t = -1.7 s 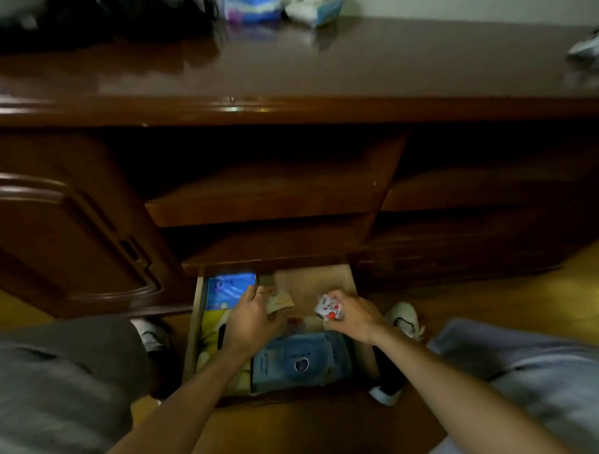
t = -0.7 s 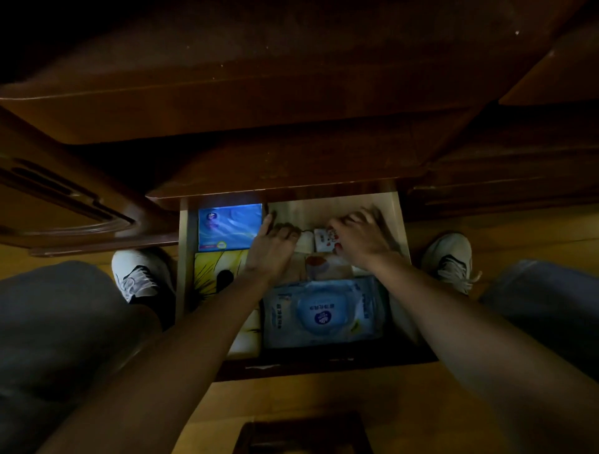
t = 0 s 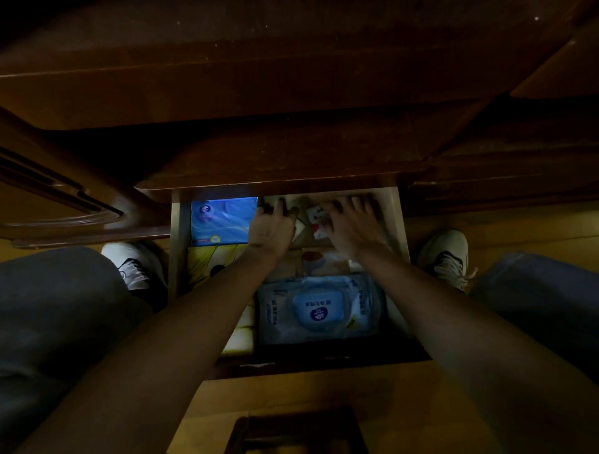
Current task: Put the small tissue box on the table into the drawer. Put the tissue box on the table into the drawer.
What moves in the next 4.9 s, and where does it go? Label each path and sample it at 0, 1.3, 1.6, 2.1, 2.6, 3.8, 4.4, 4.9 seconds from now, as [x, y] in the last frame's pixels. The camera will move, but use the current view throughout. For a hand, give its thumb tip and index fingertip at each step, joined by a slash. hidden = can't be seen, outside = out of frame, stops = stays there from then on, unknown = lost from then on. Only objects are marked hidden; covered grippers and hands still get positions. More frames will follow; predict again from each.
red and white pocket tissue packs: [321, 221] [342, 233] [331, 234] [344, 235] stops
pale yellow pocket tissue pack: hidden hidden hidden hidden hidden outside hidden [555, 231]
left hand: [290, 224]/[290, 207] [286, 244]/[290, 221] [300, 241]/[299, 220] [280, 228]/[286, 213] outside outside unknown
right hand: [321, 221]/[324, 201] [319, 252]/[327, 225] [322, 247]/[338, 211] [384, 227]/[380, 212] unknown

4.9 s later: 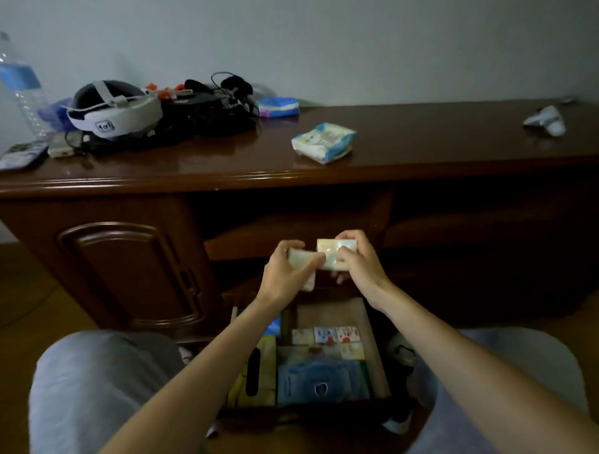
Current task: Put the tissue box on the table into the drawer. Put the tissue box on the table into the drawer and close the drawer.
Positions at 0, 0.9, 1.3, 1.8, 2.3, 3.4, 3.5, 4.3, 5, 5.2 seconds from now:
pale yellow pocket tissue pack: [336, 254] [335, 316] [336, 316] [343, 317] stops
white pocket tissue pack: [302, 267] [287, 339] [288, 334] [302, 328] [314, 317] [321, 319] stops
blue soft tissue pack: [278, 107] [278, 107] [278, 107] [278, 107] [278, 107] [278, 107] [278, 107] [278, 104] [292, 123] [279, 126]
cream and light blue soft tissue pack: [324, 143] [324, 143] [324, 143] [324, 143] [324, 143] [324, 143] [324, 143] [324, 110] [324, 128] [316, 143]
left hand: [321, 253]/[304, 247] [294, 337]/[286, 331] [294, 334]/[286, 327] [291, 325]/[304, 322] [270, 343]/[273, 333] [271, 186]/[278, 186] [271, 154]/[277, 154] [280, 112]/[274, 103] [277, 120]/[275, 129] [261, 124]/[269, 139]
right hand: [339, 253]/[336, 241] [345, 321]/[337, 307] [340, 314]/[340, 317] [300, 338]/[298, 324] [318, 325]/[308, 311] [343, 184]/[334, 186] [334, 154]/[327, 144] [307, 118]/[314, 113] [318, 139]/[321, 140] [319, 147]/[318, 151]

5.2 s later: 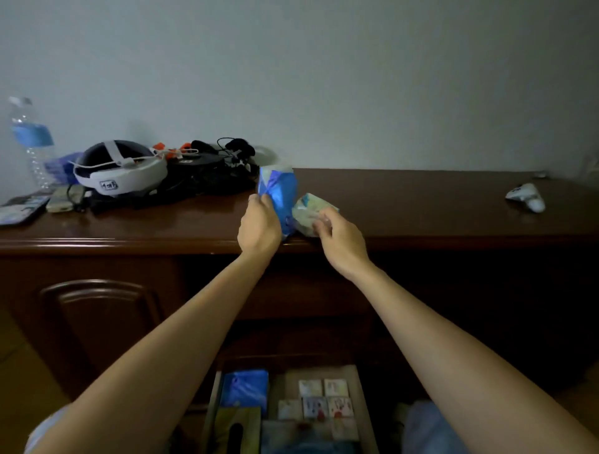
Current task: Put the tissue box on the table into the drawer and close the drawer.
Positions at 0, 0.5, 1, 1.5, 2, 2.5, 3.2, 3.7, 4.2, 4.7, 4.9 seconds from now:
blue soft tissue pack: [279, 198] [242, 313] [243, 394] [258, 386] [280, 402] [276, 399] [271, 402] [282, 400] [295, 390] stops
cream and light blue soft tissue pack: [314, 214] [277, 304] [268, 397] [281, 390] [321, 391] [320, 388] [329, 387] [323, 387] stops
left hand: [262, 196]/[268, 209] [270, 319]/[261, 309] [258, 414]/[253, 409] [268, 410]/[262, 403] [274, 406]/[266, 412] [266, 410]/[262, 411] [263, 411]/[258, 413] [274, 412]/[270, 412] [294, 424]/[291, 405] [288, 437]/[287, 420] [295, 439]/[294, 387]
right hand: [316, 219]/[315, 223] [288, 326]/[286, 311] [295, 415]/[297, 408] [302, 397]/[307, 388] [338, 394]/[343, 374] [330, 397]/[336, 370] [330, 409]/[332, 398] [316, 401]/[324, 401] [322, 419]/[329, 397] [322, 415]/[329, 396] [316, 418]/[321, 393]

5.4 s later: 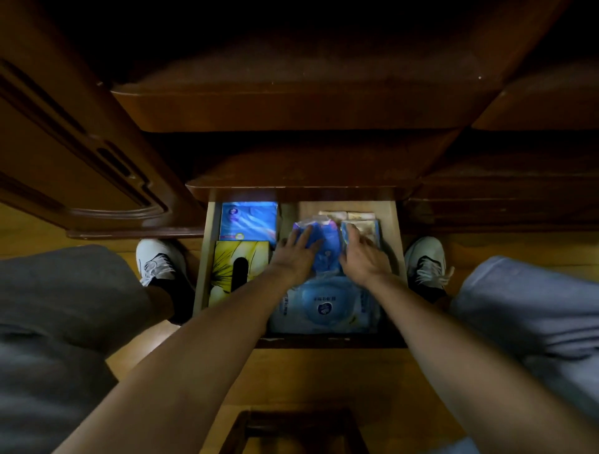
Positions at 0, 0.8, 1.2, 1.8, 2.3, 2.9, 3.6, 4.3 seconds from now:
blue soft tissue pack: [318, 245] [281, 345] [281, 345] [281, 345] [281, 345] [281, 345] [281, 345] hidden
cream and light blue soft tissue pack: [361, 238] [358, 316] [358, 316] [358, 316] [358, 316] [358, 316] [358, 316] hidden
wooden drawer: [301, 271] [301, 275] [302, 265] [301, 246] [302, 246] [302, 240] [305, 229] [295, 207]
left hand: [314, 271]/[320, 236] [247, 353]/[256, 332] [249, 333]/[254, 319] [256, 300]/[261, 287] [249, 290]/[198, 252] [231, 270]/[196, 279] [231, 261]/[191, 261] [270, 220]/[223, 207]
right hand: [340, 254]/[349, 226] [359, 353]/[347, 331] [359, 330]/[346, 316] [351, 300]/[343, 281] [360, 285]/[393, 247] [379, 269]/[406, 270] [345, 262]/[398, 261] [330, 210]/[378, 206]

